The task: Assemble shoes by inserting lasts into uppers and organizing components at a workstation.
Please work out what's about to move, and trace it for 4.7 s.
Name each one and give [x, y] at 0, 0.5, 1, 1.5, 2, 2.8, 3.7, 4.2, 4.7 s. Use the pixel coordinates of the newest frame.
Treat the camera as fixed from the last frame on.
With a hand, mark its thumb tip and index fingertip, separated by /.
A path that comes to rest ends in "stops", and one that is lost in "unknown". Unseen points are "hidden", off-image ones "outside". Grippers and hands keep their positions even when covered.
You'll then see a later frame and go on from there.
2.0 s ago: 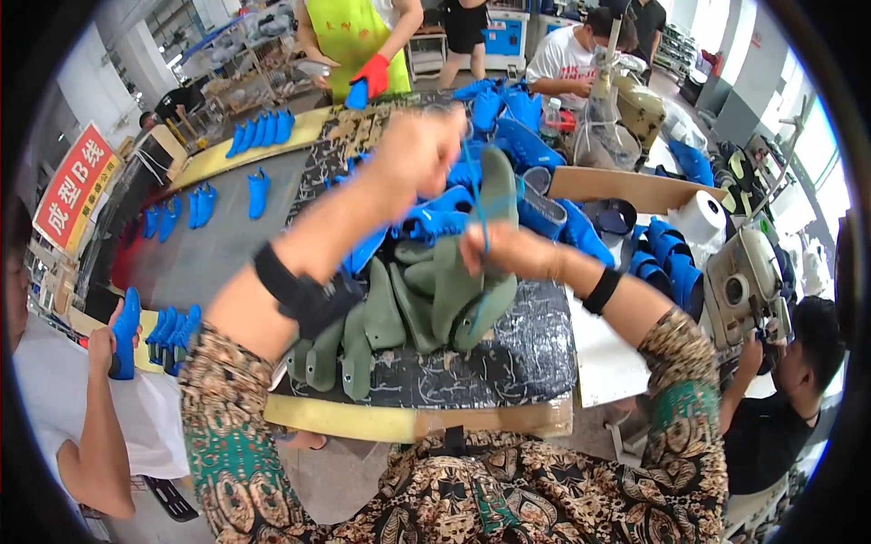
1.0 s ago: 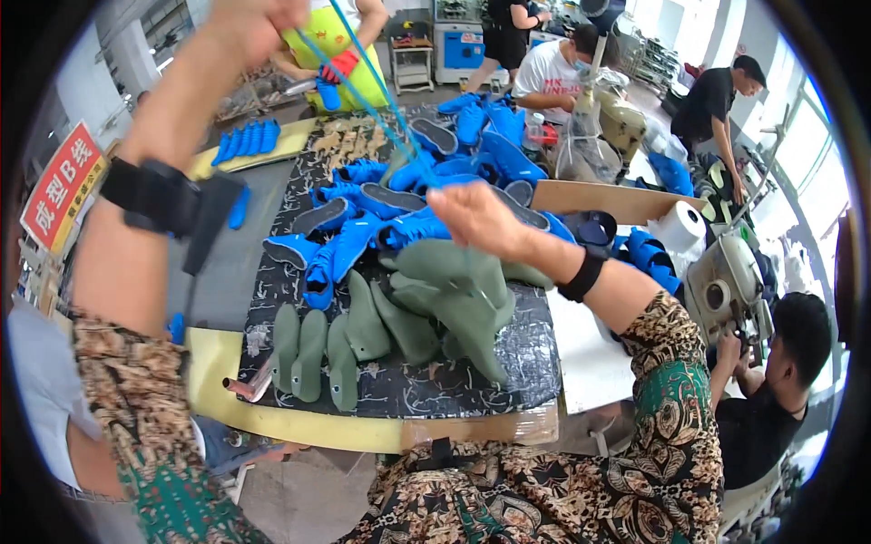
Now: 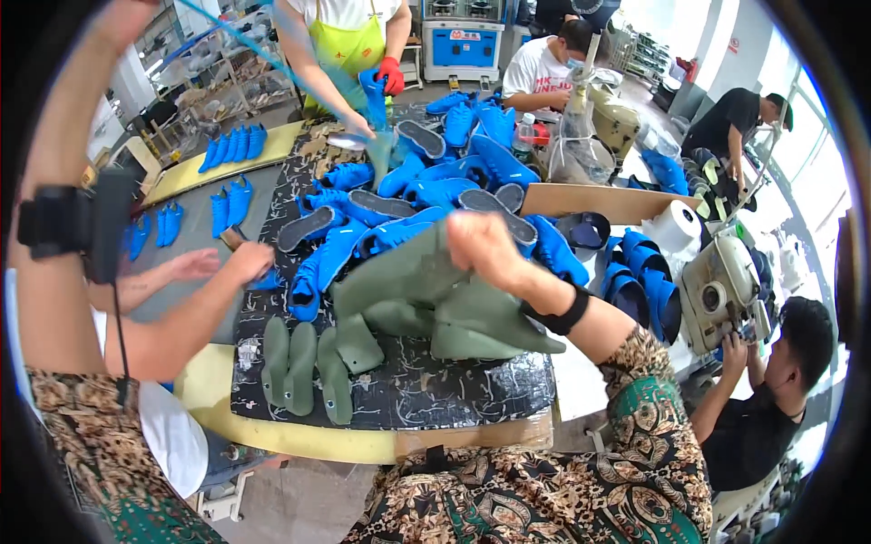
blue cord: hidden hidden [256, 348] [481, 370] [512, 495] outside hidden hidden hidden
green shoe last: [483, 326] [477, 362] stops
green shoe last: hidden [475, 445] [517, 404] [462, 383] [472, 381] hidden hidden hidden hidden
right hand: [449, 225]/[465, 259] [478, 11]/[498, 65] [512, 432]/[533, 398] [477, 383]/[464, 362] [482, 369]/[475, 349] outside/[612, 542] unknown

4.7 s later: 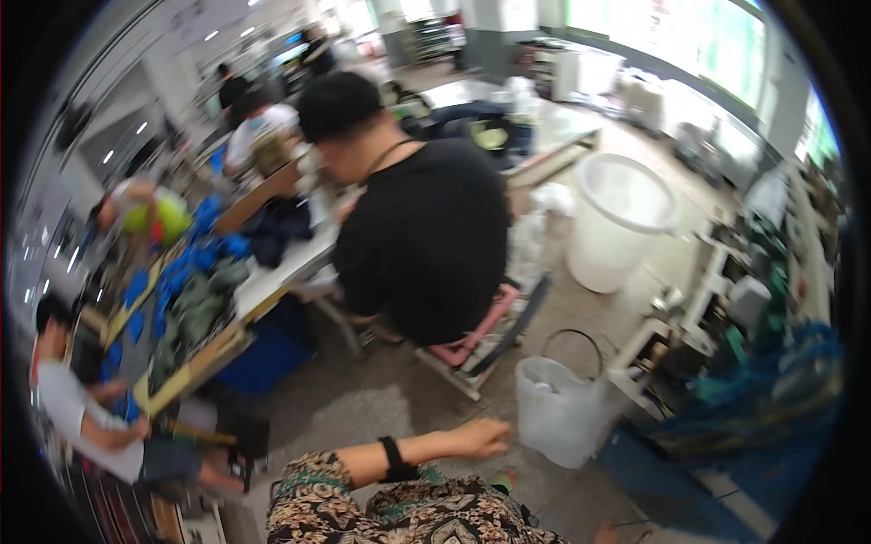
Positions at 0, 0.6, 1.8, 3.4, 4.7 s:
green shoe last: [171, 328] [171, 328] [171, 328] [187, 333] [182, 262]
green shoe last: [192, 312] [192, 312] [205, 314] [174, 243] hidden
left hand: [503, 449]/[508, 435] [277, 458]/[277, 453] [208, 330]/[202, 324] [188, 338]/[175, 338] [177, 345]/[170, 335]
right hand: [603, 517]/[612, 512] [335, 408]/[339, 403] [224, 306]/[233, 306] [186, 246]/[187, 246] [164, 264]/[165, 269]

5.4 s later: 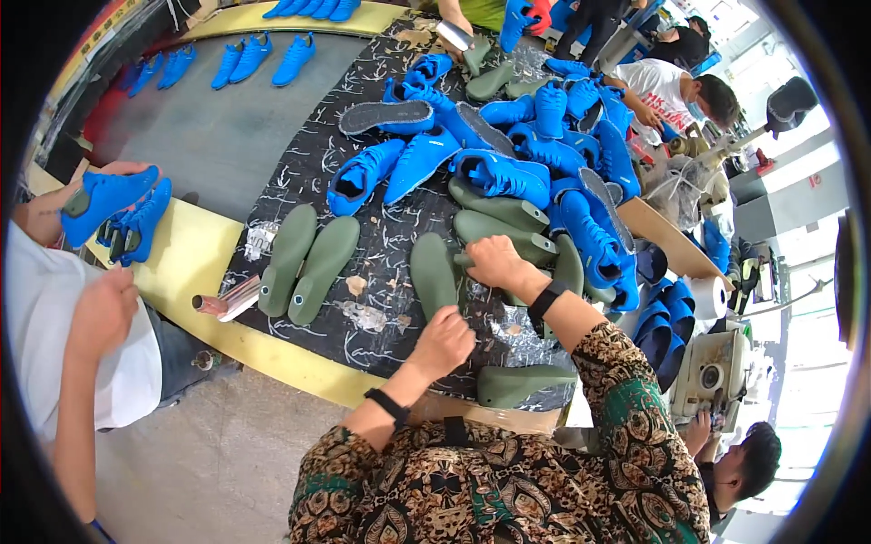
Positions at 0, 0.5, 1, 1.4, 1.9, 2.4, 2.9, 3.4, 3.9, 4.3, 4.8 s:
green shoe last: [434, 276] [361, 285] [349, 279] [287, 283] stops
green shoe last: [472, 261] [417, 291] [410, 295] [396, 274] [327, 270] stops
green shoe last: [504, 233] [504, 233] [479, 246] [448, 267] [439, 275] [439, 275] [452, 268] [424, 275] [369, 271] stops
green shoe last: [568, 268] [568, 268] [568, 268] [568, 268] [568, 268] [559, 303] [515, 314] [512, 310] [554, 347] [559, 367] [528, 182]
green shoe last: [524, 385] [524, 385] [524, 385] [524, 385] [530, 379] [456, 311] [450, 315] [450, 315] [450, 315] [439, 296] [404, 290]
left hand: [470, 340]/[463, 343] [363, 307]/[339, 277] [346, 303]/[332, 284] [437, 315]/[432, 292] [510, 392]/[528, 360] [444, 342]/[444, 317] [447, 315]/[448, 294] [405, 300]/[396, 279] [396, 319]/[380, 300] [433, 330]/[421, 309] [399, 324]/[388, 302]
right hand: [471, 272]/[478, 258] [453, 263]/[461, 249] [496, 265]/[508, 260] [450, 320]/[451, 316] [543, 382]/[553, 360] [548, 290]/[556, 290] [505, 310]/[523, 303] [521, 287]/[510, 288] [572, 347]/[579, 333] [595, 374]/[579, 371] [569, 216]/[549, 203]

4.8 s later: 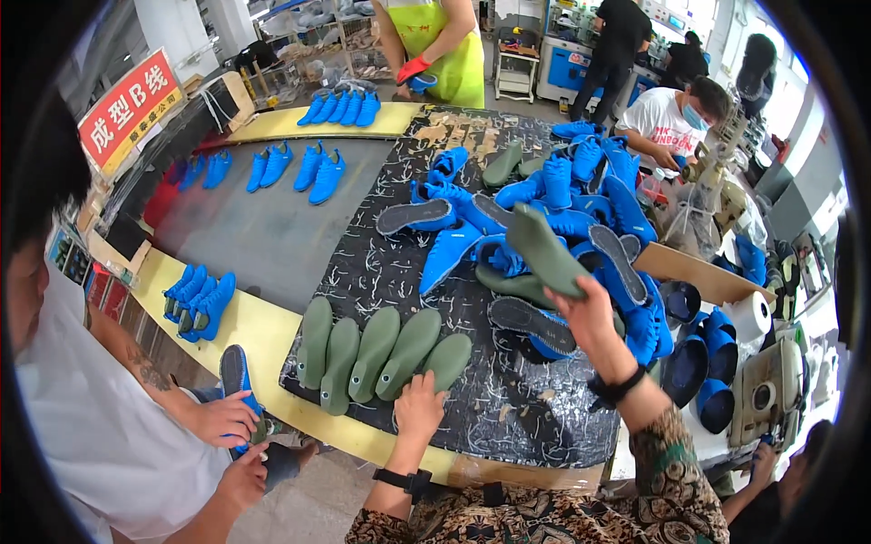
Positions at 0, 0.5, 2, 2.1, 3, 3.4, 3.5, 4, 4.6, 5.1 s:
green shoe last: [512, 284] [512, 280] [498, 311] [497, 320] [484, 386] [524, 155] [527, 131] [446, 126] stops
green shoe last: [547, 253] [460, 156] stops
blue shoe upper with grey sole: hidden hidden [487, 174] [487, 174] [487, 174] [487, 174] [487, 174] [485, 173] [427, 224] [433, 238]
blue shoe upper with grey sole: hidden hidden hidden hidden [515, 300] [515, 300] [515, 300] [515, 300] [515, 300] [524, 350]
left hand: [442, 396]/[430, 377] [439, 391]/[428, 368] [439, 394]/[430, 373] [440, 393]/[431, 372] [451, 419]/[441, 386] [476, 416]/[472, 388] [477, 415]/[474, 388] [495, 421]/[491, 402] [493, 419]/[489, 400] [482, 408]/[481, 388]
right hand: [579, 278]/[562, 269] [537, 289]/[543, 271] [520, 336]/[534, 331] [516, 351]/[530, 345] [524, 344]/[519, 351] [568, 167]/[555, 166] [556, 150]/[541, 149] [497, 192]/[501, 172] [443, 254]/[452, 233] [598, 351]/[603, 335]

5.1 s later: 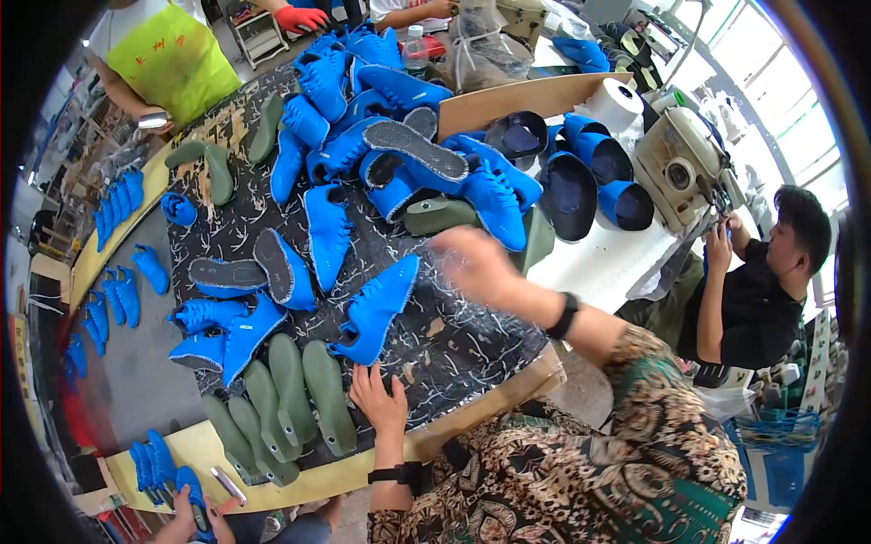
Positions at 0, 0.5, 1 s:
green shoe last: [536, 238] [532, 250] [405, 307]
blue shoe upper with grey sole: [377, 310] [356, 287] [356, 287]
left hand: [393, 379]/[376, 365] [402, 394]/[395, 382] [405, 397]/[381, 383]
right hand: [446, 262]/[437, 244] [504, 272]/[503, 261] [446, 277]/[440, 282]

